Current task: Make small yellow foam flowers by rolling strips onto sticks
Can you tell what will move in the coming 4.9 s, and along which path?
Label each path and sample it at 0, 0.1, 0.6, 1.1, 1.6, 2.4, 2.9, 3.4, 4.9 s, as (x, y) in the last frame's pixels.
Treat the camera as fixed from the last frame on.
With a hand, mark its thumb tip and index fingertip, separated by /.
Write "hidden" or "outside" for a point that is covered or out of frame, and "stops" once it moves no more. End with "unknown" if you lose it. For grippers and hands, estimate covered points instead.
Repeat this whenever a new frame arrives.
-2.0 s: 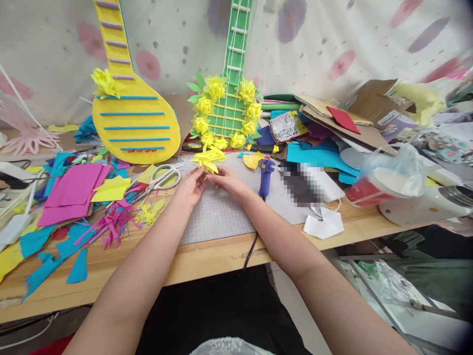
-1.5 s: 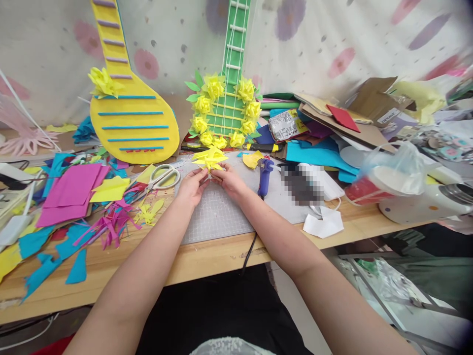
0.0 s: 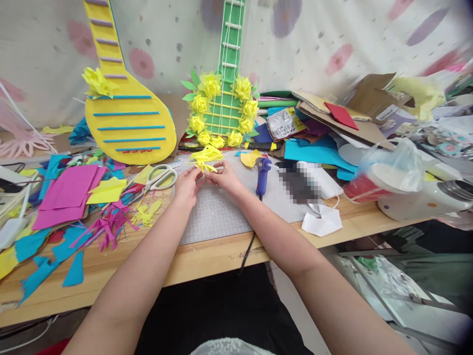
thin wooden stick: (215, 167) (215, 169) (206, 172) (214, 169) (211, 170) (212, 169) hidden hidden hidden
right hand: (201, 173)/(215, 167) (201, 173)/(213, 168) (202, 173)/(202, 172) (213, 169)/(213, 170) (208, 170)/(210, 171) (207, 169)/(209, 171) (209, 169)/(209, 172) stops

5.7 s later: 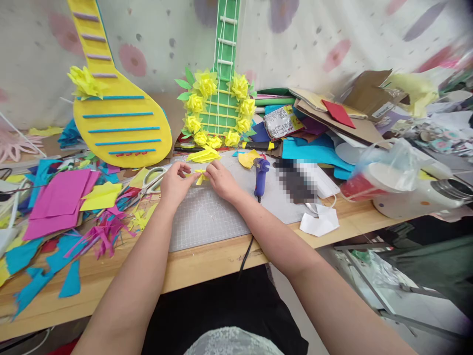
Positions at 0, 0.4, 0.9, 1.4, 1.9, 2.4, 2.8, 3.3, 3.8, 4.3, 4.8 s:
left hand: (200, 173)/(190, 170) (199, 176)/(196, 175) (198, 174)/(196, 175) (200, 172)/(198, 171) (198, 172)/(200, 172) (196, 167)/(198, 169) (200, 172)/(199, 174) (202, 172)/(201, 172) stops

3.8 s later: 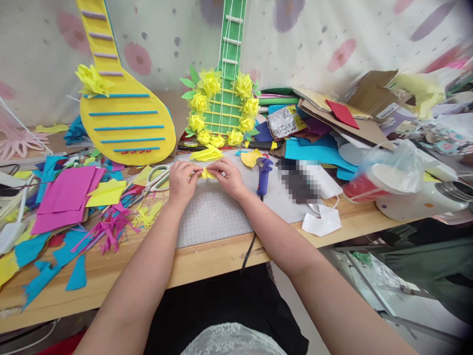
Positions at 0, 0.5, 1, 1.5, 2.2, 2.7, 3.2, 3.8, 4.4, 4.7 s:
yellow foam flower cutout: (206, 174) (207, 173) (207, 173) (201, 173) (195, 175) (204, 165) stops
left hand: (203, 170)/(202, 171) (202, 169)/(203, 170) (204, 170)/(203, 169) (195, 169)/(194, 168) (178, 174)/(184, 175) (204, 176)/(200, 170) (199, 176)/(195, 168) (200, 174)/(195, 169) (201, 174)/(198, 167) (199, 172)/(198, 164)
right hand: (210, 169)/(205, 170) (210, 169)/(207, 170) (211, 168)/(208, 169) (218, 172)/(215, 173) (205, 176)/(205, 176) (212, 175)/(210, 174) (213, 174)/(211, 174) (216, 172)/(214, 171) (209, 176)/(205, 171) (207, 176)/(205, 172)

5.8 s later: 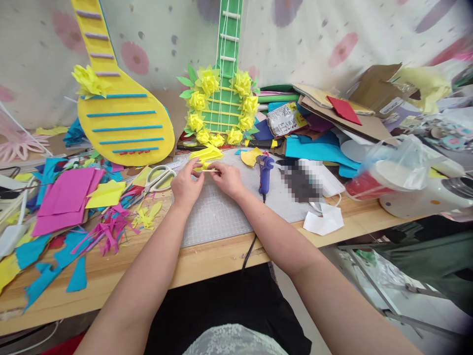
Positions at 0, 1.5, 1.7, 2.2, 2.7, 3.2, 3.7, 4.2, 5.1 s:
yellow foam flower cutout: (202, 166) (202, 165) (202, 165) (203, 168) (203, 172) (203, 172) (204, 172) (204, 175) (204, 176)
left hand: (201, 173)/(198, 157) (197, 170)/(193, 156) (197, 170)/(193, 156) (197, 171)/(197, 157) (197, 176)/(201, 160) (199, 176)/(200, 161) (199, 176)/(199, 160) (197, 173)/(196, 163) (204, 170)/(201, 173)

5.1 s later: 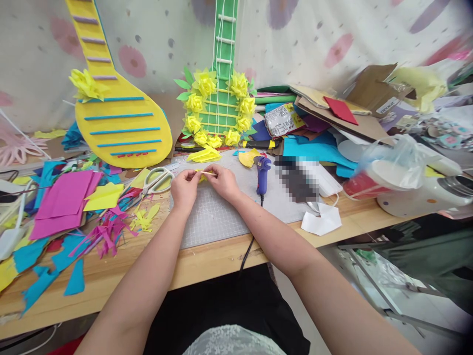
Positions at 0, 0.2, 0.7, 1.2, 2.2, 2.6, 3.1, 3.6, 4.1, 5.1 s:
thin wooden stick: (205, 173) (210, 172) (211, 172) (210, 175) (212, 170) (213, 169) (215, 169) (218, 169) (218, 170) hidden
left hand: (201, 172)/(199, 175) (201, 174)/(200, 175) (196, 170)/(195, 171) (202, 172)/(200, 173) (203, 172)/(198, 166) (201, 174)/(194, 168) (200, 173)/(194, 166) (207, 182)/(198, 166) (205, 183)/(198, 161) (206, 179)/(201, 171)
right hand: (206, 173)/(204, 173) (207, 171)/(206, 171) (208, 173)/(206, 174) (206, 176)/(204, 176) (207, 174)/(206, 176) (207, 175)/(207, 175) (212, 165)/(211, 173) (217, 170)/(216, 171) (216, 171)/(216, 173) (206, 174)/(212, 176)

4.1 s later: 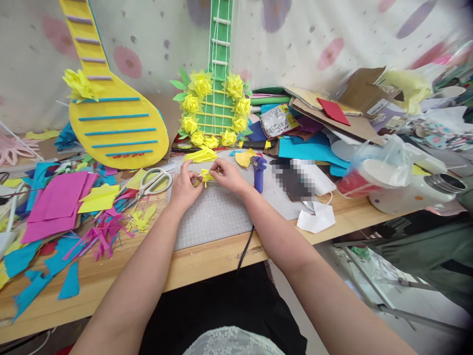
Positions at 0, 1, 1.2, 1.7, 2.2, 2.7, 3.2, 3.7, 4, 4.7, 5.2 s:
yellow foam flower cutout: (205, 177) (203, 172) (203, 172) (200, 172) (201, 173) (201, 173) (198, 174) (201, 175) (202, 170) (200, 171) (198, 171)
left hand: (201, 184)/(195, 161) (202, 179)/(198, 172) (202, 179)/(200, 177) (198, 178)/(198, 178) (199, 177)/(200, 179) (200, 178)/(199, 177) (197, 175)/(197, 180) (196, 174)/(197, 177) (198, 177)/(197, 171) (200, 177)/(200, 180) (199, 180)/(197, 179)
right hand: (213, 172)/(212, 173) (202, 175)/(209, 176) (203, 174)/(209, 176) (204, 178)/(203, 176) (204, 176)/(205, 178) (204, 174)/(205, 180) (202, 179)/(204, 179) (202, 179)/(206, 181) (205, 173)/(208, 176) (206, 172)/(207, 175) (201, 174)/(204, 177)

